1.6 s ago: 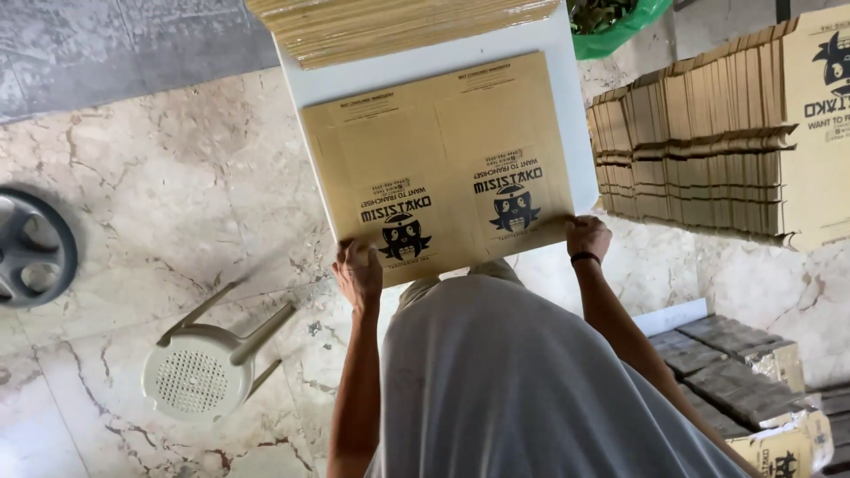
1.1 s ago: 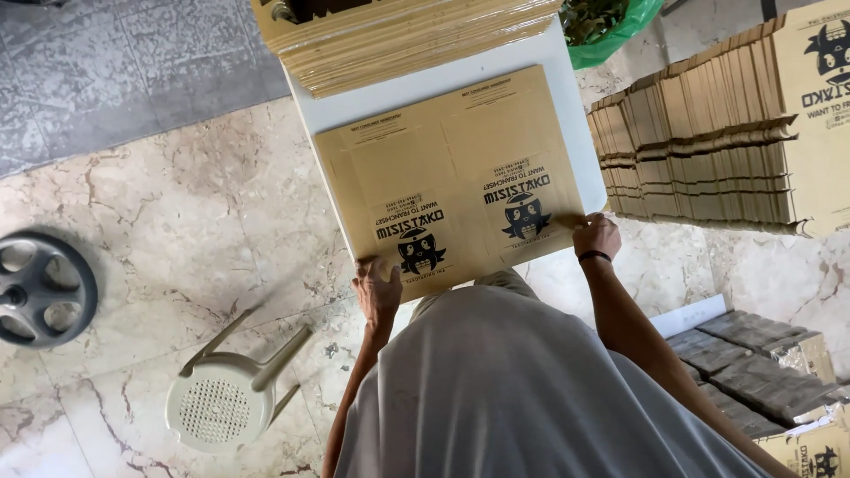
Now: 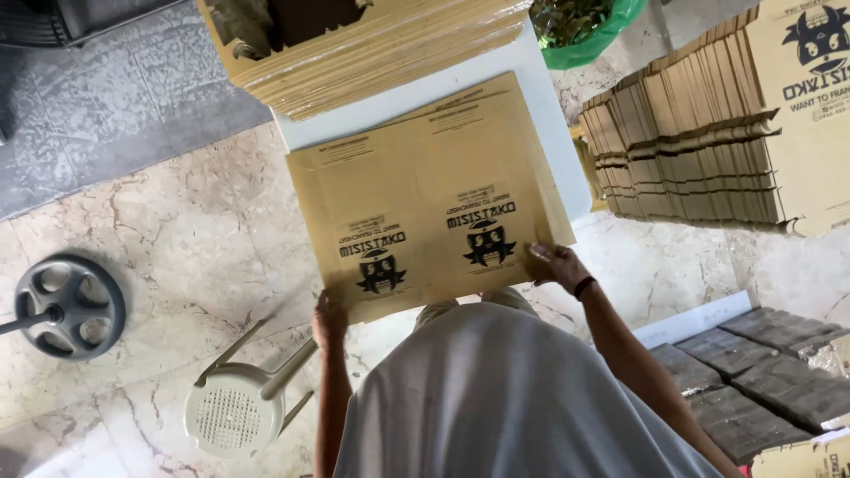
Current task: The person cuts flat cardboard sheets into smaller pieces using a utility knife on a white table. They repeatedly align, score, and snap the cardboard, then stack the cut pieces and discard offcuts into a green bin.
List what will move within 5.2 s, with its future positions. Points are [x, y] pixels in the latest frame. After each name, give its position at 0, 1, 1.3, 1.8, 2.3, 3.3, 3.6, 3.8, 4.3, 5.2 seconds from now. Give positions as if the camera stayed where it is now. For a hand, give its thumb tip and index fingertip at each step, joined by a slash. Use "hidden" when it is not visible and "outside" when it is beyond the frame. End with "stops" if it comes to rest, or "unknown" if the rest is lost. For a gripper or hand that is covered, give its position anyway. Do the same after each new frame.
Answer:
printed brown die-cut cardboard sheet: [428, 207] [448, 197] [443, 203] [441, 200] [447, 185] [437, 193] [441, 193] [438, 198] [438, 192] [441, 189]
left hand: [343, 309]/[340, 295] [535, 252]/[539, 193] [524, 255]/[538, 198] [516, 245]/[539, 195] [534, 203]/[527, 163] [536, 156]/[492, 123] [548, 171]/[497, 128] [532, 180]/[499, 129] [519, 184]/[496, 135] [531, 149]/[481, 113]
right hand: [537, 245]/[535, 246] [546, 247]/[552, 267] [536, 256]/[539, 274] [551, 241]/[550, 256] [567, 192]/[560, 208] [533, 176]/[533, 192] [544, 161]/[538, 185] [542, 169]/[532, 187] [524, 157]/[526, 179] [531, 138]/[530, 160]

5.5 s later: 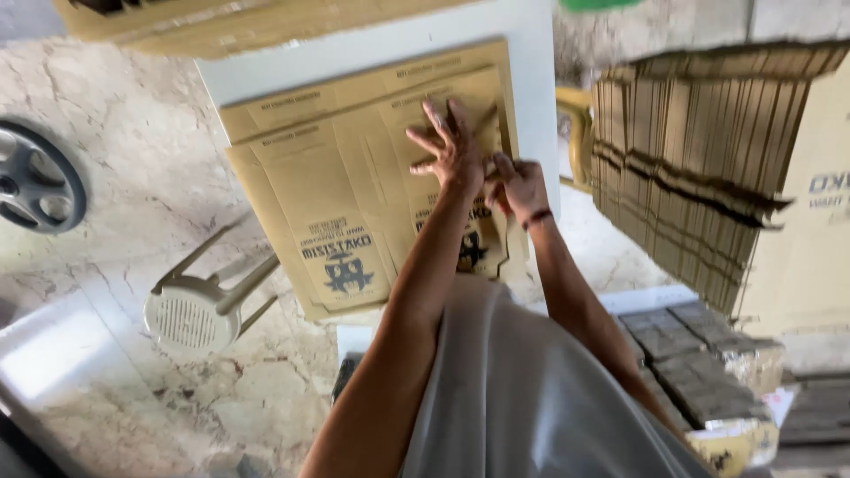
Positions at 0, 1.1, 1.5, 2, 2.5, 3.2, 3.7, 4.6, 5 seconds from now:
printed brown die-cut cardboard sheet: [384, 190] [372, 198] [381, 194] [376, 203] [373, 194] [379, 200] [379, 195] [355, 198] [335, 199]
left hand: [466, 149]/[449, 87] [357, 258]/[357, 221] [368, 275]/[364, 224] [374, 273]/[364, 217] [356, 263]/[361, 222] [315, 244]/[291, 211] [295, 249]/[309, 250] [264, 231]/[288, 240] [259, 231]/[286, 243]
right hand: [494, 140]/[485, 174] [447, 290]/[449, 282] [373, 280]/[385, 289] [370, 283]/[375, 294] [357, 286]/[360, 292] [304, 294]/[307, 295] [310, 267]/[335, 281] [265, 230]/[301, 248] [236, 229]/[275, 249]

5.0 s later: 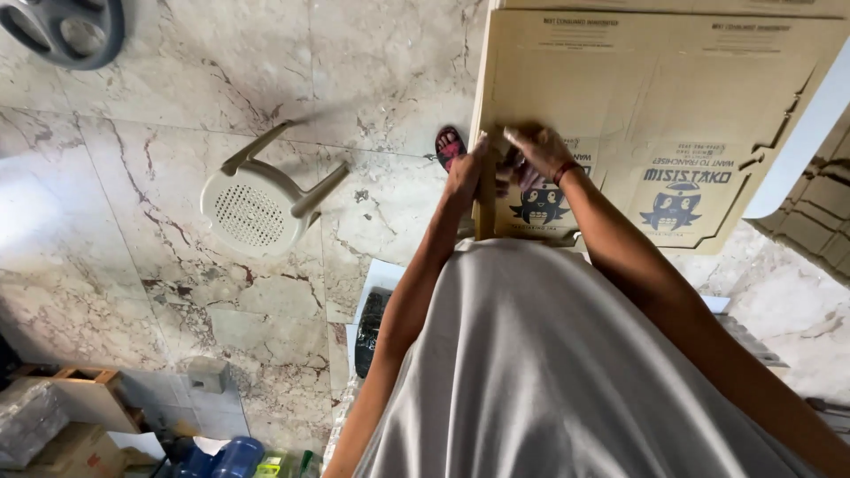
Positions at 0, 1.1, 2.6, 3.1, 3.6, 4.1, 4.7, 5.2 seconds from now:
printed brown die-cut cardboard sheet: [640, 130] [639, 133] [635, 134] [649, 146] [646, 144] [639, 124] [641, 127] [633, 120]
left hand: [491, 142]/[501, 165] [484, 134]/[498, 152] [504, 210]/[504, 204] [514, 194]/[525, 195] [597, 139]/[576, 97] [597, 121]/[595, 48] [597, 132]/[595, 59] [589, 139]/[576, 73]
right hand: [492, 132]/[514, 168] [482, 138]/[500, 167] [647, 189]/[639, 219] [647, 175]/[624, 197] [619, 194]/[601, 200] [620, 163]/[599, 178] [634, 146]/[615, 174] [634, 147]/[611, 165]

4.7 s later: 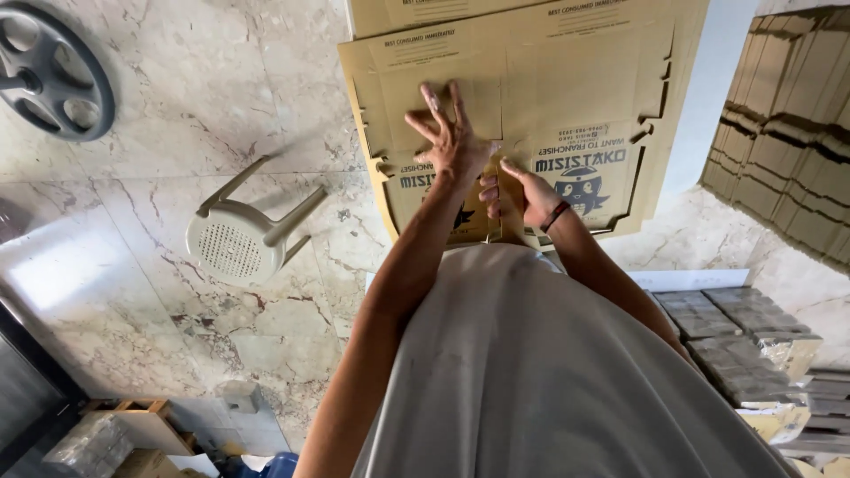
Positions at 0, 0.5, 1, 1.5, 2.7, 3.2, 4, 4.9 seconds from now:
left hand: [475, 145]/[452, 80] [482, 149]/[448, 92] [464, 153]/[448, 88] [518, 155]/[504, 170] [520, 147]/[531, 163] [503, 149]/[509, 158] [533, 150]/[551, 172] [402, 71]/[393, 44]
right hand: [502, 156]/[488, 184] [500, 157]/[490, 175] [500, 162]/[488, 188] [509, 195]/[525, 202] [503, 142]/[528, 153] [494, 144]/[529, 150] [501, 121]/[514, 122] [479, 233]/[478, 234]

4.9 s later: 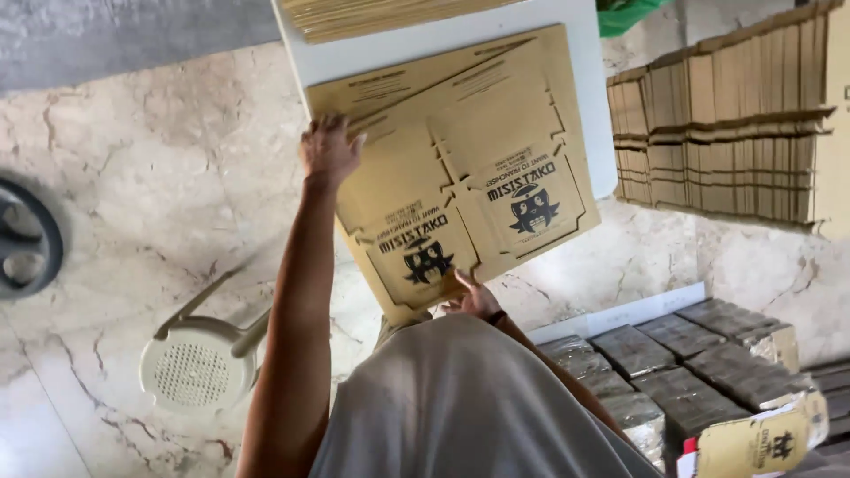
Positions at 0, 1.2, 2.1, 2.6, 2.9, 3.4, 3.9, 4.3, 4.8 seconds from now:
printed brown die-cut cardboard sheet: [454, 179] [465, 190] [455, 178] [459, 178] [451, 178] [456, 175] [458, 171] [452, 167] [442, 168]
left hand: [361, 139]/[350, 121] [483, 295]/[512, 282] [360, 275]/[350, 261] [358, 271]/[352, 264] [356, 280]/[348, 264] [570, 220]/[545, 167] [561, 220]/[536, 162] [547, 227]/[541, 173] [540, 227]/[542, 170]
right hand: [455, 267]/[454, 276] [630, 174]/[655, 152] [571, 226]/[576, 228] [576, 233]/[572, 231] [568, 238]/[563, 235] [566, 235]/[566, 236] [568, 233]/[573, 240] [565, 229]/[572, 230] [557, 230]/[560, 230]

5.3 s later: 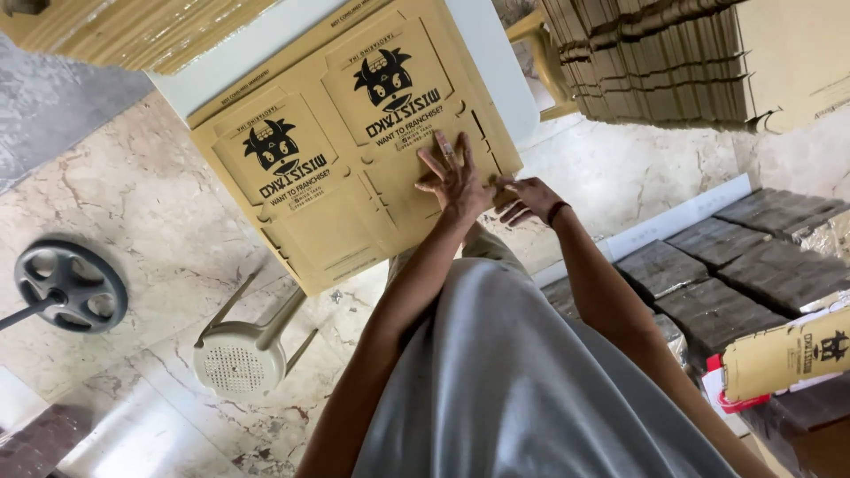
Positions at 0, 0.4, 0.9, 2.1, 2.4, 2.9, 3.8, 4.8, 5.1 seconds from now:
printed brown die-cut cardboard sheet: [356, 153] [353, 154] [358, 151] [367, 164] [365, 166] [372, 165] [373, 160] [369, 169] [364, 162]
left hand: [493, 184]/[460, 136] [484, 186]/[460, 132] [458, 189]/[463, 146] [426, 204]/[470, 200] [422, 202]/[466, 202] [410, 201]/[459, 193] [407, 214]/[454, 191] [410, 213]/[453, 187] [426, 202]/[444, 183]
right hand: [502, 178]/[499, 192] [488, 181]/[498, 205] [499, 175]/[509, 198] [437, 223]/[434, 236] [435, 224]/[435, 236] [402, 243]/[400, 248] [409, 228]/[402, 238] [412, 229]/[403, 236] [493, 191]/[481, 198]

